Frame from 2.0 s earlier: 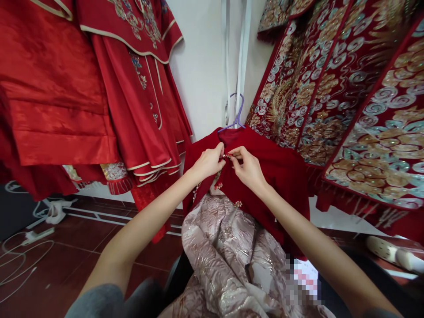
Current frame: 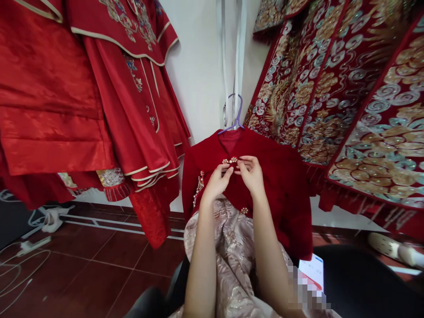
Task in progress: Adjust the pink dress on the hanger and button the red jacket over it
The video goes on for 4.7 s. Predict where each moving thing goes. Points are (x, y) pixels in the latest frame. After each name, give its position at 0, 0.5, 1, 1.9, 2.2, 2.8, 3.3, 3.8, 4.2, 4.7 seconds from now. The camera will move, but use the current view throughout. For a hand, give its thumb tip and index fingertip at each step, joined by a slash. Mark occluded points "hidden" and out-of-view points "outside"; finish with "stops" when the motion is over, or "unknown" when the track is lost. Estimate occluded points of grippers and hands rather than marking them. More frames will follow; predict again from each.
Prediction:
left hand: (231, 168)/(231, 165) (218, 179)/(220, 178) (218, 185)/(208, 175) (219, 182)/(209, 177) (222, 185)/(213, 178) (214, 184)/(207, 177) (210, 182)/(207, 175) (209, 179)/(208, 176) (209, 180)/(209, 177) (202, 199)/(206, 192)
right hand: (238, 162)/(241, 159) (225, 185)/(225, 178) (220, 192)/(222, 185) (224, 182)/(224, 176) (210, 174)/(211, 172) (213, 176)/(212, 175) (212, 177)/(211, 176) (213, 177)/(211, 175) (212, 176)/(211, 174) (230, 189)/(227, 188)

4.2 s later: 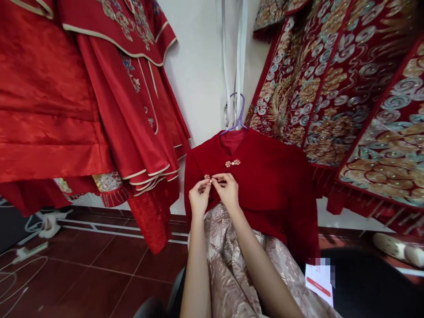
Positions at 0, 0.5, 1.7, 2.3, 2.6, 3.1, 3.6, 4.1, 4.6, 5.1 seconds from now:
left hand: (211, 183)/(211, 180) (204, 203)/(208, 196) (209, 210)/(209, 205) (210, 205)/(210, 202) (209, 204)/(210, 202) (194, 191)/(194, 190) (205, 203)/(207, 201) (210, 205)/(212, 204) (214, 204)/(211, 203) (214, 206)/(212, 204)
right hand: (215, 179)/(213, 177) (234, 193)/(230, 192) (213, 207)/(212, 204) (213, 201)/(211, 199) (213, 200)/(211, 199) (221, 193)/(219, 191) (217, 203)/(215, 202) (213, 205)/(211, 202) (219, 198)/(212, 197) (216, 199)/(209, 197)

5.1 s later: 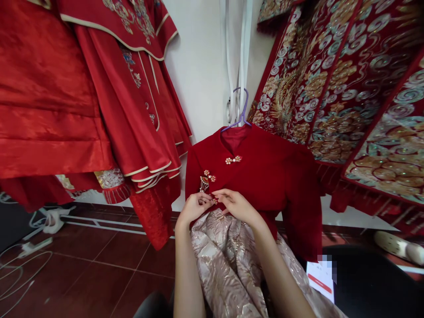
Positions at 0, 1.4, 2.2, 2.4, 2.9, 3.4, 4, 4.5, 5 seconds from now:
red velvet jacket: (254, 176) (257, 175) (273, 174) (274, 174) (273, 179) (293, 176) (303, 175) (244, 191) (199, 204)
pink brocade dress: (232, 258) (232, 258) (232, 258) (232, 258) (232, 258) (232, 258) (232, 258) (232, 258) (246, 233)
left hand: (217, 203)/(214, 201) (204, 174)/(217, 174) (239, 162)/(241, 163) (239, 164)/(241, 164) (222, 159)/(223, 140) (197, 153)/(196, 140) (187, 139)/(191, 134) unknown
right hand: (218, 196)/(211, 194) (230, 219)/(219, 202) (260, 219)/(252, 204) (261, 214)/(254, 202) (242, 162)/(264, 143) (293, 157)/(301, 138) (319, 138)/(315, 129) unknown

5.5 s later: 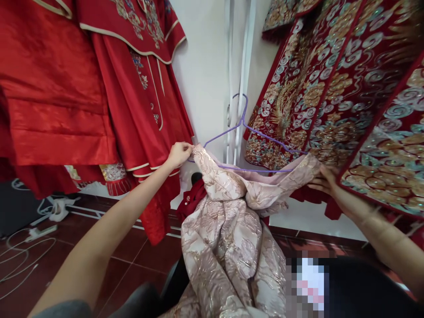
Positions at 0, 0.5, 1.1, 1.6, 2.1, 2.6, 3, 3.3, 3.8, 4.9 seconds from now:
left hand: (193, 149)/(194, 151) (195, 182)/(195, 184) (202, 152)/(204, 154) (201, 150)/(202, 153) (201, 152)/(203, 153) (202, 155)/(205, 155) (210, 162)/(211, 160) (197, 157)/(198, 159) (181, 165)/(183, 167) (190, 152)/(191, 153)

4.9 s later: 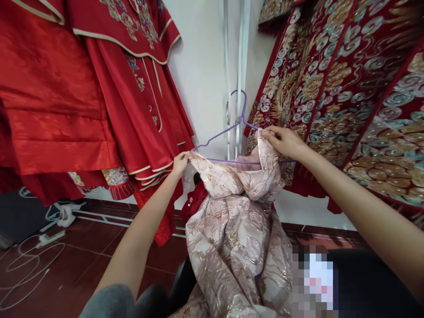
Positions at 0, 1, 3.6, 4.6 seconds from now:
red velvet jacket: (193, 201) (193, 201) (297, 199) (307, 201)
left hand: (190, 152)/(192, 153) (192, 138)/(195, 142) (195, 159)/(196, 159) (193, 155)/(195, 155)
right hand: (263, 134)/(259, 133) (286, 142)/(282, 130) (305, 164)/(310, 163) (296, 159)/(301, 152)

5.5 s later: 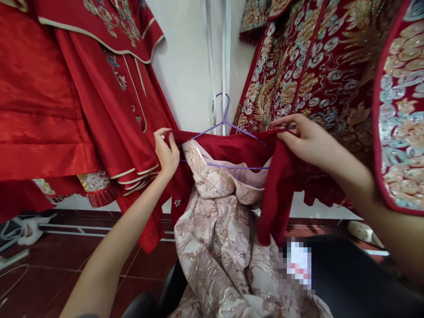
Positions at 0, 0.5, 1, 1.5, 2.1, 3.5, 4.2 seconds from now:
red velvet jacket: (275, 181) (249, 183) (250, 182) (246, 181) (245, 179) (243, 178) (240, 179)
left hand: (171, 135)/(170, 131) (209, 155)/(204, 152) (215, 165)/(210, 158) (217, 163)/(214, 160) (219, 162)/(219, 161) (218, 173)/(221, 167) (209, 180)/(211, 178)
right hand: (279, 136)/(272, 126) (232, 162)/(233, 153) (235, 174)/(227, 155) (228, 162)/(223, 159) (227, 160)/(221, 156) (223, 179)/(233, 169) (202, 181)/(205, 176)

